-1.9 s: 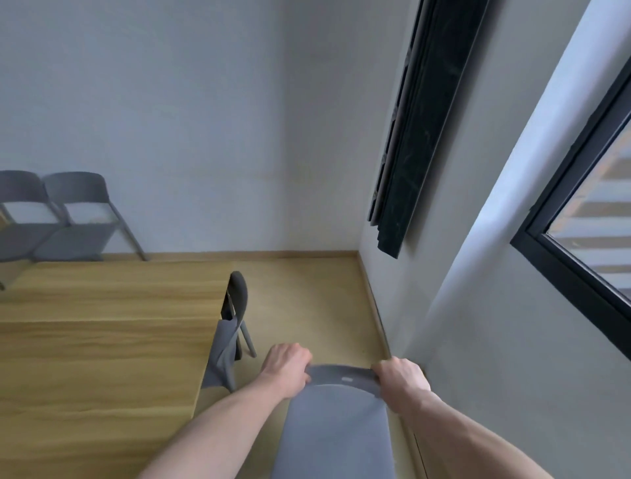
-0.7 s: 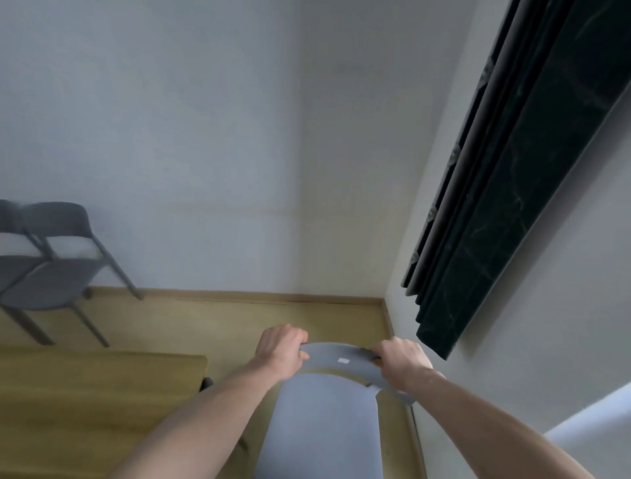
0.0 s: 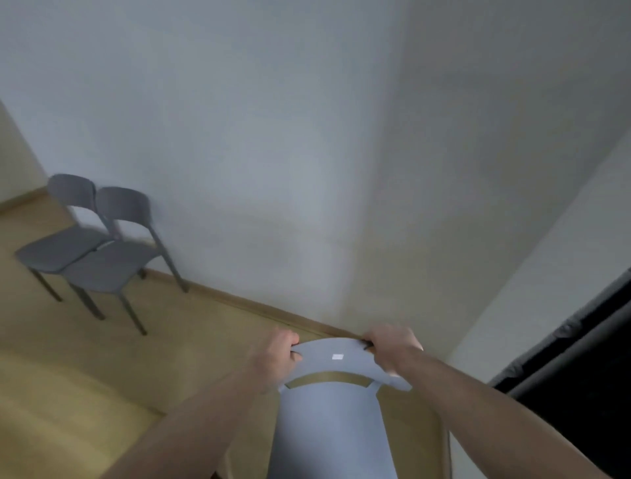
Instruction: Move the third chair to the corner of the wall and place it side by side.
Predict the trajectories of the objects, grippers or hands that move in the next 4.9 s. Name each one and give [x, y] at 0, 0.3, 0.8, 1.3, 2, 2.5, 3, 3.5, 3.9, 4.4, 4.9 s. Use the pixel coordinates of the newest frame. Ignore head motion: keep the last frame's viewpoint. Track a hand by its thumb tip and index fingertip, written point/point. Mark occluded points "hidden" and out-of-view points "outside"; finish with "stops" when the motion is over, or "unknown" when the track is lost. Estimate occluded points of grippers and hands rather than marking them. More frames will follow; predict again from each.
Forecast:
gray plastic chair with white sticker: [331, 403] [291, 339] [253, 281] [230, 255] [175, 245] [167, 239] [146, 232] [152, 230] [156, 227] [148, 225] [159, 225]
left hand: [293, 359]/[283, 356] [263, 301]/[253, 298] [228, 252]/[229, 253] [208, 229]/[207, 231] [164, 219]/[163, 220] [155, 215]/[154, 214] [137, 210]/[131, 208] [143, 205]/[138, 207] [144, 202]/[143, 201] [138, 199]/[135, 194] [150, 206]/[159, 197]
right hand: [373, 341]/[365, 345] [329, 291]/[329, 298] [284, 247]/[285, 253] [256, 226]/[253, 232] [209, 227]/[204, 231] [197, 222]/[193, 225] [172, 213]/[171, 216] [190, 215]/[187, 218] [192, 213]/[189, 215] [184, 212]/[182, 214] [195, 213]/[198, 213]

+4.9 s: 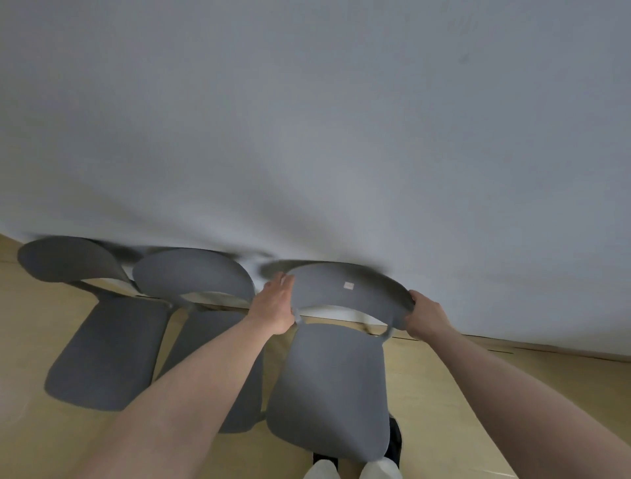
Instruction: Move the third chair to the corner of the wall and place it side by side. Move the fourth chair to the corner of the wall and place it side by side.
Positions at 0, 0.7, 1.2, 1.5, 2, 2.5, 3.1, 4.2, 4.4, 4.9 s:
left hand: [289, 309]/[291, 277] [291, 317]/[290, 288] [380, 400]/[385, 371] [499, 465]/[506, 430] outside outside unknown
right hand: [415, 319]/[404, 305] [390, 334]/[394, 304] outside/[480, 426] outside outside outside unknown

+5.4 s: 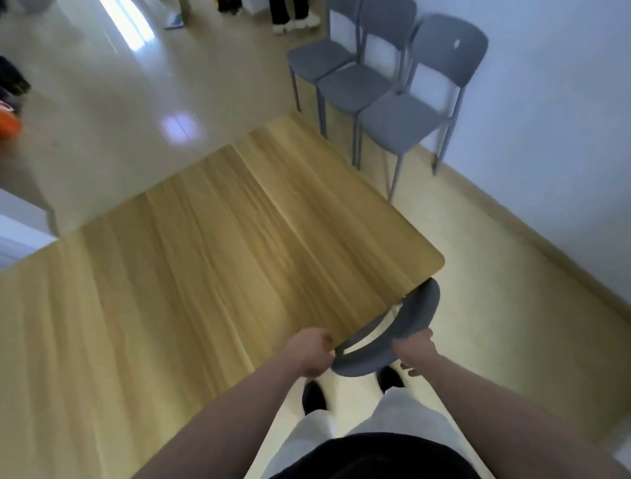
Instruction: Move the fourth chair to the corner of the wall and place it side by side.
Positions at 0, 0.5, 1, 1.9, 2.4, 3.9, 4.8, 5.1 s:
plain gray plastic chair: [380, 334] [380, 341] [418, 409] [418, 406] [470, 371] [578, 182] [536, 125] [509, 118]
left hand: [330, 353]/[330, 337] [308, 376]/[304, 364] [402, 424]/[394, 421] [437, 387]/[447, 369] [515, 326]/[556, 291] outside/[623, 90] [556, 47]/[565, 51] [525, 53]/[526, 56]
right hand: [393, 341]/[422, 337] [389, 379]/[398, 375] outside [496, 448]/[490, 441] [578, 395]/[571, 387] outside [620, 75]/[620, 76] [584, 72]/[582, 76]

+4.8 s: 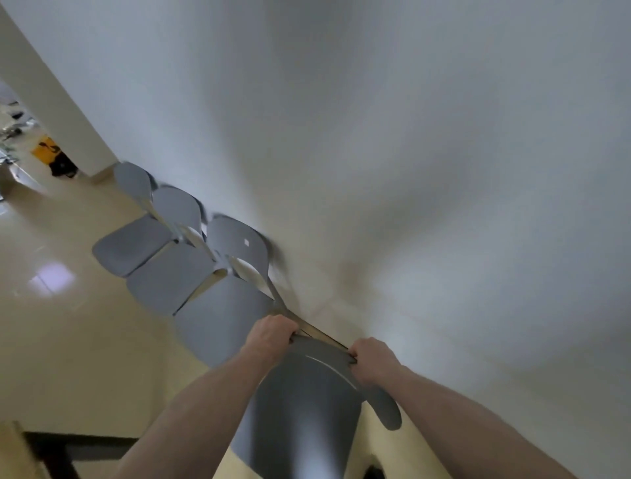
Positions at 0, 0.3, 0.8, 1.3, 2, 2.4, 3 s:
plain gray plastic chair: [311, 400] [280, 370] [267, 344] [283, 320] [295, 312] [296, 313] [290, 316]
left hand: [282, 336]/[290, 343] [265, 323]/[269, 325] [254, 294]/[261, 298] [272, 285]/[281, 269] [281, 272]/[289, 266] [282, 270]/[284, 265] [270, 275]/[277, 266]
right hand: [358, 364]/[355, 372] [329, 345]/[327, 354] [308, 316]/[310, 322] [321, 284]/[324, 288] [350, 301]/[352, 301] [351, 299]/[349, 298] [334, 304]/[348, 286]

